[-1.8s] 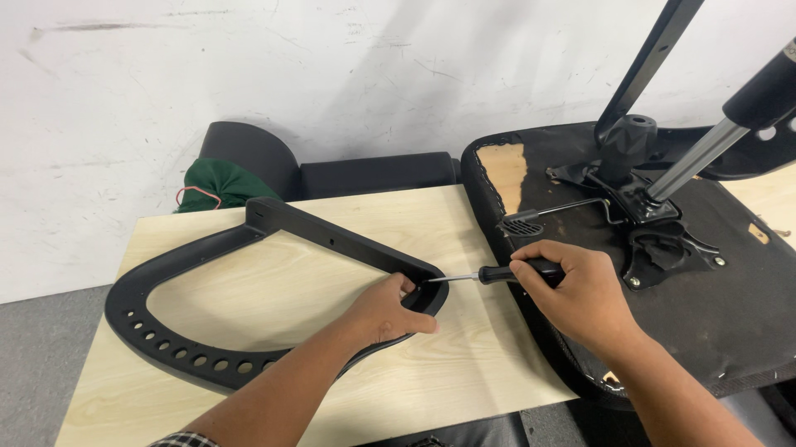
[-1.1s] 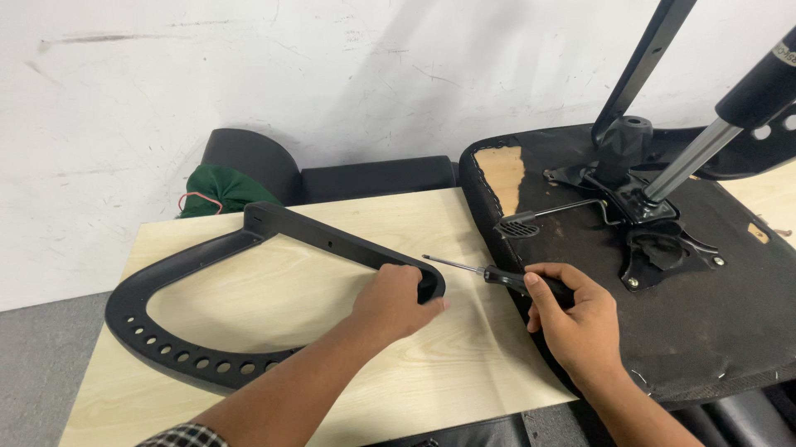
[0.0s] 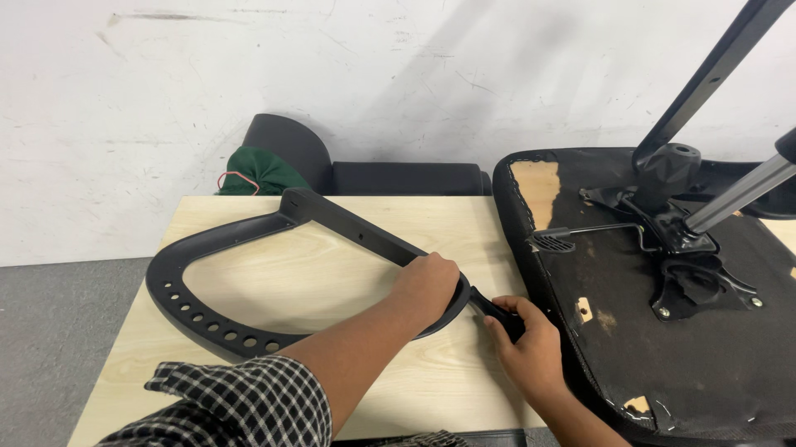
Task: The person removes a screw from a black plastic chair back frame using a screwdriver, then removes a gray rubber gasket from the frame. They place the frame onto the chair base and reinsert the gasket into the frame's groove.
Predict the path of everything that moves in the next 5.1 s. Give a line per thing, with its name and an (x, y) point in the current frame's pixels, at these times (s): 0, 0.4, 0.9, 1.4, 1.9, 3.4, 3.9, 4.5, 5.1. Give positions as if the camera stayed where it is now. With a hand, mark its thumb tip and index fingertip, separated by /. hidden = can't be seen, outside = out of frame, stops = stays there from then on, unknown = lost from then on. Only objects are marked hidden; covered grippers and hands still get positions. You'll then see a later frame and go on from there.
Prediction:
black-handled screwdriver: (485, 304) (477, 296) (476, 297) (477, 299) (476, 297) (469, 289) stops
black plastic chair frame with holes: (361, 237) (360, 236) (361, 237) (362, 238) (364, 238) (373, 247) (374, 248) stops
left hand: (439, 290)/(439, 294) (444, 287)/(443, 290) (442, 292)/(439, 298) (439, 295)/(436, 301) (442, 299)/(443, 300) (461, 306)/(447, 317) (463, 309)/(449, 320) stops

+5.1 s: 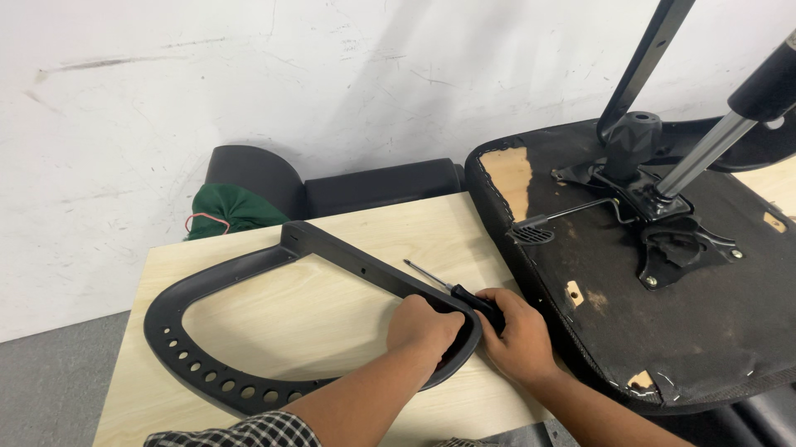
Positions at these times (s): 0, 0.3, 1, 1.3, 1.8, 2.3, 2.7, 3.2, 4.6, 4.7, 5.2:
left hand: (462, 317)/(445, 331) (459, 321)/(446, 330) (444, 328)/(444, 331) (447, 333)/(440, 341) (443, 333)/(432, 336) (442, 331)/(434, 333) (451, 334)/(444, 336) (444, 340)/(437, 346) (445, 332)/(441, 337) (446, 329)/(441, 334) (454, 325)/(448, 326)

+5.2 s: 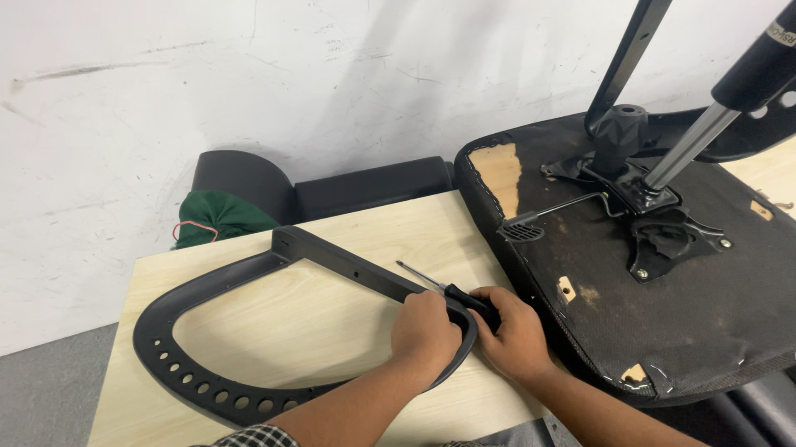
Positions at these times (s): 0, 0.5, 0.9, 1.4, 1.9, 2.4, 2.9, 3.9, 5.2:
black-handled screwdriver: (453, 292) (454, 292) (453, 292) (453, 292) (451, 291) (451, 292) (451, 293) (466, 294) (431, 329)
left hand: (447, 324)/(441, 324) (443, 328)/(446, 329) (442, 330)/(438, 335) (442, 330)/(440, 336) (433, 332)/(434, 331) (442, 332)/(438, 329) (428, 307)/(420, 313) (395, 327)/(396, 332) (336, 338)/(342, 335)
right hand: (470, 312)/(474, 296) (470, 311)/(474, 295) (469, 311)/(474, 296) (468, 311)/(473, 294) (467, 312)/(473, 295) (468, 313)/(473, 295) (468, 312)/(472, 295) (479, 314)/(484, 299) (461, 339)/(456, 317)

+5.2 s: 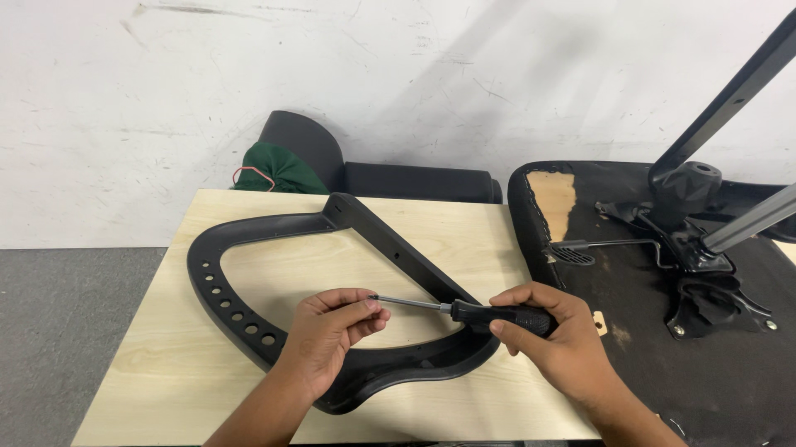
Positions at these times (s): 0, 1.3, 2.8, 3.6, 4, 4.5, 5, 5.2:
black-handled screwdriver: (463, 312) (461, 312) (450, 309) (494, 293) (480, 303) stops
small metal screw: (372, 297) (381, 314) hidden hidden hidden hidden hidden hidden
left hand: (371, 300)/(375, 299) (378, 313)/(380, 313) (361, 314)/(365, 312) (328, 309)/(338, 303) (332, 323)/(342, 319) (323, 378)/(330, 340) (289, 429)/(301, 415) outside
right hand: (491, 327)/(489, 307) (485, 323)/(482, 308) (487, 301)/(487, 284) (511, 330)/(512, 319) (457, 305)/(460, 299) (330, 384)/(319, 374) (301, 436)/(298, 432) (280, 439)/(278, 436)

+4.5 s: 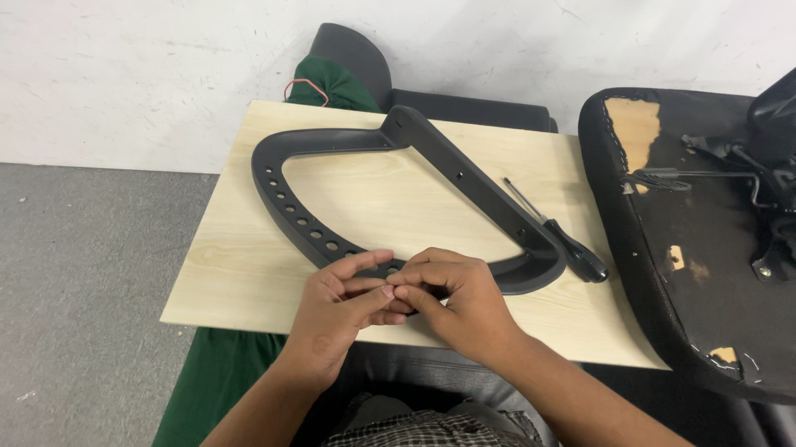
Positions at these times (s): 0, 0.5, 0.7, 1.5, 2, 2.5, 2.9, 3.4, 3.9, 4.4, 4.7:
left hand: (391, 287)/(394, 256) (353, 335)/(361, 326) (327, 360)/(338, 364) (252, 376)/(259, 372) (283, 392)/(306, 401) (273, 379)/(290, 397) (286, 383)/(299, 393) (293, 383)/(307, 391) stops
right hand: (399, 292)/(388, 282) (368, 341)/(365, 336) (342, 346)/(339, 344) (289, 374)/(288, 375) (294, 368)/(292, 366) (294, 370)/(293, 367) (290, 372)/(291, 368) (294, 372)/(301, 358) (289, 375)/(295, 371) (288, 376)/(298, 376) (289, 378)/(298, 382)

